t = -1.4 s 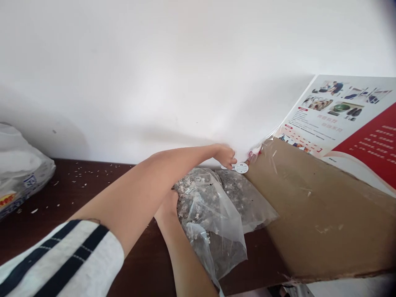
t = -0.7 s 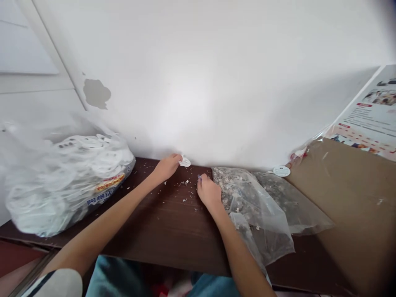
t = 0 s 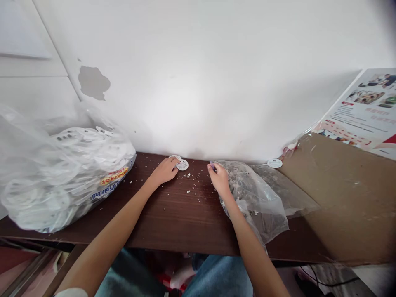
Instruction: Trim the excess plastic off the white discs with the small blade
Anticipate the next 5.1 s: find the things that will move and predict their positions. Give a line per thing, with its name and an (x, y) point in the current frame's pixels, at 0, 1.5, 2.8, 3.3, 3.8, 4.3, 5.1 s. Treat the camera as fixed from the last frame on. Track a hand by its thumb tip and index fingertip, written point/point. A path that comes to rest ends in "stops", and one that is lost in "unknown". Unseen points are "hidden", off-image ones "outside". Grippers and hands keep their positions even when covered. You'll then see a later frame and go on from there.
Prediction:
white plastic disc: (183, 165) (191, 174) (195, 177) (196, 172) (188, 178) (194, 173) (192, 176)
small purple-handled blade: (213, 167) (210, 176) (210, 172) (214, 167) (200, 174) (204, 170) (202, 174)
left hand: (176, 168)/(180, 165) (187, 176)/(189, 174) (198, 188)/(195, 166) (195, 174)/(193, 166) (189, 162)/(190, 182) (190, 165)/(198, 175) (192, 166)/(194, 180)
right hand: (210, 166)/(208, 167) (212, 180)/(210, 180) (204, 175)/(204, 174) (204, 169)/(206, 167) (192, 176)/(191, 173) (197, 170)/(197, 169) (195, 173)/(194, 169)

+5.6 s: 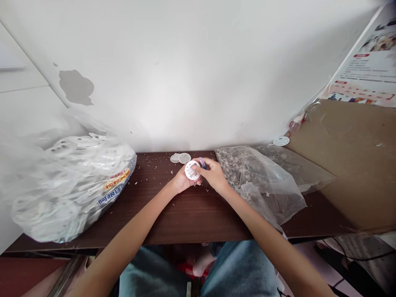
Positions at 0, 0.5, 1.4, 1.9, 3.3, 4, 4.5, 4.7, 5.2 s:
small purple-handled blade: (203, 163) (205, 163) (209, 161) (207, 160) (218, 151) (216, 160) (213, 164) (213, 164) (211, 166)
right hand: (193, 167)/(193, 163) (194, 166)/(198, 164) (199, 163)/(201, 162) (198, 164)/(200, 163) (216, 152)/(209, 148) (216, 161)/(211, 158) (211, 165)/(207, 161) (211, 166)/(206, 162) (209, 169)/(204, 165)

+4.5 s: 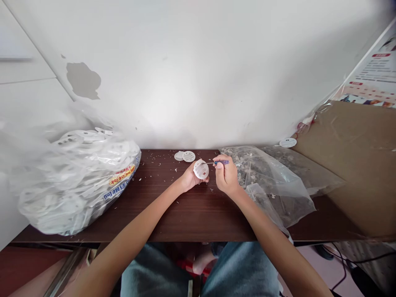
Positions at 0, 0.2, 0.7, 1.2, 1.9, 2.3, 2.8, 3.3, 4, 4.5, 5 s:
white plastic disc: (201, 169) (201, 169) (200, 169) (201, 170) (200, 169) (198, 166) (196, 162) (199, 159) (200, 167) (200, 163) (200, 157)
small purple-handled blade: (219, 163) (219, 163) (217, 165) (217, 165) (216, 170) (213, 169) (206, 167) (210, 163) (206, 165) (211, 160) (220, 157)
left hand: (202, 159)/(205, 170) (202, 159)/(204, 170) (202, 159)/(205, 170) (204, 159)/(205, 169) (201, 158)/(204, 169) (200, 159)/(204, 168) (196, 158)/(202, 162) (199, 163)/(198, 154) (199, 171)/(202, 167) (200, 168)/(201, 166) (204, 162)/(205, 160)
right hand: (217, 164)/(213, 160) (217, 165)/(212, 160) (215, 168)/(210, 164) (215, 168)/(210, 163) (211, 171)/(208, 171) (209, 171)/(205, 169) (201, 172)/(199, 165) (207, 167)/(202, 162) (204, 170)/(202, 169) (206, 169)/(204, 156) (219, 154)/(222, 153)

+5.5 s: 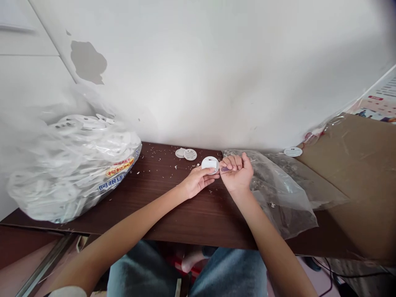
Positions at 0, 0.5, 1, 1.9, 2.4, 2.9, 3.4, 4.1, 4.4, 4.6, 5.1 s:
white plastic disc: (210, 164) (210, 168) (209, 169) (206, 171) (205, 163) (203, 159) (207, 162) (207, 165) stops
small purple-handled blade: (223, 169) (221, 170) (221, 171) (213, 175) (223, 167) (212, 167) (215, 167) stops
left hand: (215, 170)/(216, 168) (219, 173)/(218, 170) (219, 173)/(218, 170) (216, 175)/(216, 175) (209, 166)/(205, 158) (204, 164)/(206, 152) (209, 169)/(211, 160) (208, 171)/(212, 163) (207, 169)/(211, 161) (208, 171)/(213, 162) (209, 173)/(215, 163)
right hand: (242, 152)/(240, 170) (246, 153)/(239, 172) (244, 153)/(237, 172) (225, 158)/(222, 177) (239, 152)/(226, 166) (212, 165)/(219, 175) (212, 168)/(219, 172) stops

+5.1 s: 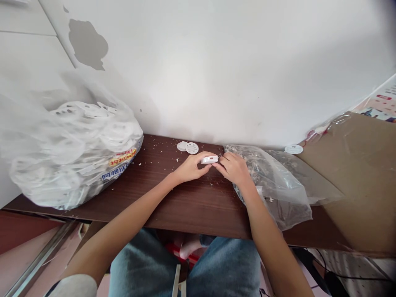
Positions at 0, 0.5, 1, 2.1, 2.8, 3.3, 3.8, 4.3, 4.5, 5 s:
small purple-handled blade: (217, 163) (218, 163) (216, 162) (212, 162) (230, 155) (225, 157) (222, 159) (221, 159) (223, 160) (226, 170)
left hand: (211, 167)/(217, 157) (211, 166)/(217, 158) (211, 163)/(214, 156) (200, 161)/(206, 150) (205, 163)/(211, 159) (203, 163)/(208, 160) (202, 163)/(207, 162) (202, 164)/(207, 160) stops
right hand: (213, 164)/(220, 165) (213, 164)/(220, 165) (213, 162)/(219, 166) (211, 161)/(210, 162) (214, 155)/(217, 156) (213, 158)/(214, 155) (214, 160)/(211, 158) (214, 161)/(210, 160) (213, 161)/(212, 159) (216, 155)/(215, 158)

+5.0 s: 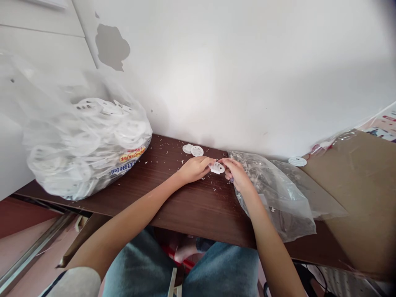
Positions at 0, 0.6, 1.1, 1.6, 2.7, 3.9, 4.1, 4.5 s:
white plastic disc: (217, 167) (216, 170) (214, 169) (214, 167) (206, 159) stops
small purple-handled blade: (230, 175) (228, 175) (227, 174) (227, 173) (215, 166) stops
right hand: (222, 160)/(220, 163) (216, 167)/(217, 166) (217, 165)/(217, 163) (219, 162)/(218, 161) (213, 166)/(222, 176) (211, 168)/(216, 178) stops

